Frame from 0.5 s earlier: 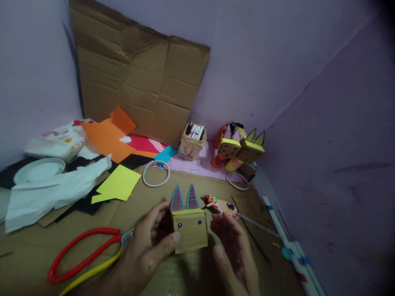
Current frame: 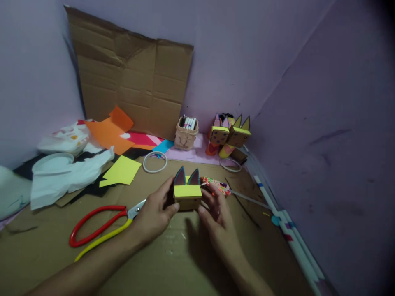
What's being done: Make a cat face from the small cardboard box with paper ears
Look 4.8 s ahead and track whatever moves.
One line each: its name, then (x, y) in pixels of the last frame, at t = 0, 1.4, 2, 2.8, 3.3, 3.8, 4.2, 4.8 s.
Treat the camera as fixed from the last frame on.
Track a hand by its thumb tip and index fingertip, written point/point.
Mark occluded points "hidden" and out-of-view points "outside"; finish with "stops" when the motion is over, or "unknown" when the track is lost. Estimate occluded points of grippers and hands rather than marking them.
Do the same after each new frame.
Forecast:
small cardboard box with paper ears: (187, 196) (188, 209) stops
left hand: (181, 204)/(178, 175) (146, 199)/(148, 199) (146, 223)/(148, 230) (162, 223)/(153, 227) (185, 264)/(174, 252) (183, 250)/(173, 247) (185, 255)/(176, 245) (187, 247)/(194, 245)
right hand: (198, 207)/(207, 186) (226, 202)/(227, 206) (210, 221)/(206, 220) (189, 232)/(186, 234) (179, 248)/(175, 242) (178, 248)/(175, 243) (177, 252)/(176, 247) (177, 256)/(175, 248)

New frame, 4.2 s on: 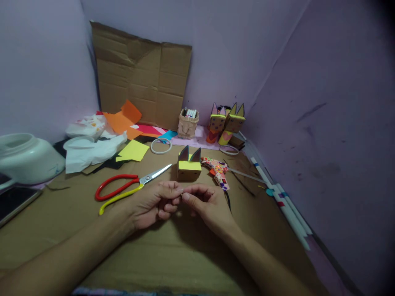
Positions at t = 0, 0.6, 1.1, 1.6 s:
left hand: (187, 195)/(180, 193) (188, 191)/(194, 193) (192, 190)/(197, 191) (195, 193)/(189, 197)

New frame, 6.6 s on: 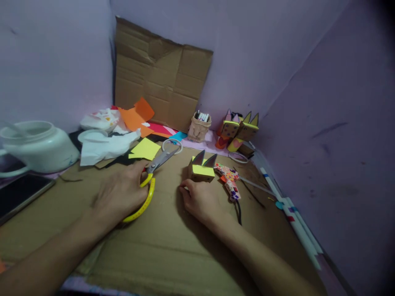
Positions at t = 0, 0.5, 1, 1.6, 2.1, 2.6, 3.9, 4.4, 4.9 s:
scissors with red and yellow handles: (150, 169) (148, 167) (154, 170) (160, 178) (166, 182) (165, 182) (172, 195) (172, 198) (172, 199)
left hand: (146, 179)/(150, 168) (151, 175)/(149, 161) (156, 180)/(156, 164) (172, 193)/(171, 174) (174, 203)/(174, 184) (174, 202)/(173, 182) (158, 208)/(179, 190) (157, 209)/(180, 195) (158, 208)/(181, 195)
right hand: (184, 188)/(182, 188) (194, 191)/(189, 192) (184, 190)/(183, 191) (180, 197)/(181, 203) (177, 203)/(176, 208) (176, 202)/(173, 208) (199, 191)/(199, 194) (204, 192)/(200, 193) (202, 195)/(196, 196)

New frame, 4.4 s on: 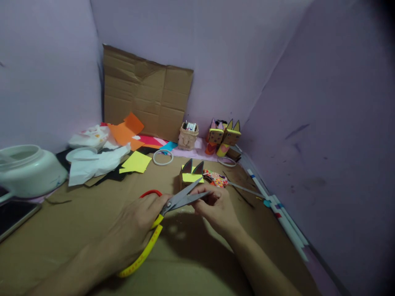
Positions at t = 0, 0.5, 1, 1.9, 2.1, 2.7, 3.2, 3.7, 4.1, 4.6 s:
right hand: (192, 199)/(188, 201) (191, 203)/(185, 205) (192, 205)/(187, 206) (193, 206)/(187, 207) (193, 207)/(188, 207) (193, 206)/(187, 208) (194, 204)/(190, 205) (214, 195)/(215, 197) (206, 208)/(199, 203) (194, 217)/(188, 207)

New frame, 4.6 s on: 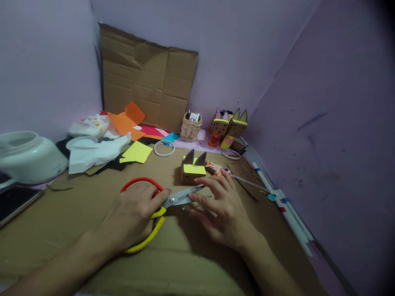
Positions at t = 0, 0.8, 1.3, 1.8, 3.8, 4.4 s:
scissors with red and yellow handles: (167, 202) (167, 202) (166, 201) (167, 201) (142, 171) (142, 171)
right hand: (194, 208)/(189, 198) (197, 202)/(195, 193) (227, 265)/(193, 243) (209, 231)/(192, 208) (218, 186)/(215, 174) (216, 185)/(211, 177)

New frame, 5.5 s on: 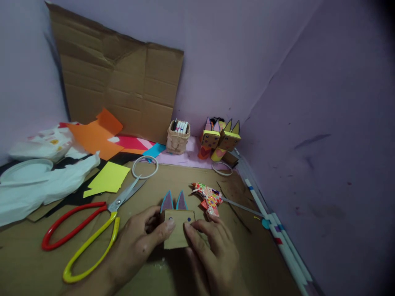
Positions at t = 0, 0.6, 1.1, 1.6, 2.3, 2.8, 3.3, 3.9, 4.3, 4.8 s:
small cardboard box with paper ears: (178, 227) (179, 228) (179, 227) (180, 228) (172, 213) stops
scissors with red and yellow handles: (112, 208) (112, 208) (112, 208) (112, 208) (112, 208) hidden hidden (164, 249) stops
left hand: (177, 219)/(177, 219) (176, 222)/(177, 216) (176, 221)/(178, 215) (177, 218)/(178, 216) (139, 205)/(139, 187) unknown
right hand: (194, 246)/(184, 224) (191, 249)/(184, 234) (208, 232)/(201, 222) (209, 232)/(203, 228) (212, 234)/(200, 216) (209, 246)/(198, 217) (212, 283)/(200, 231) (211, 290)/(196, 244) (210, 289)/(194, 243) (210, 291)/(195, 249)

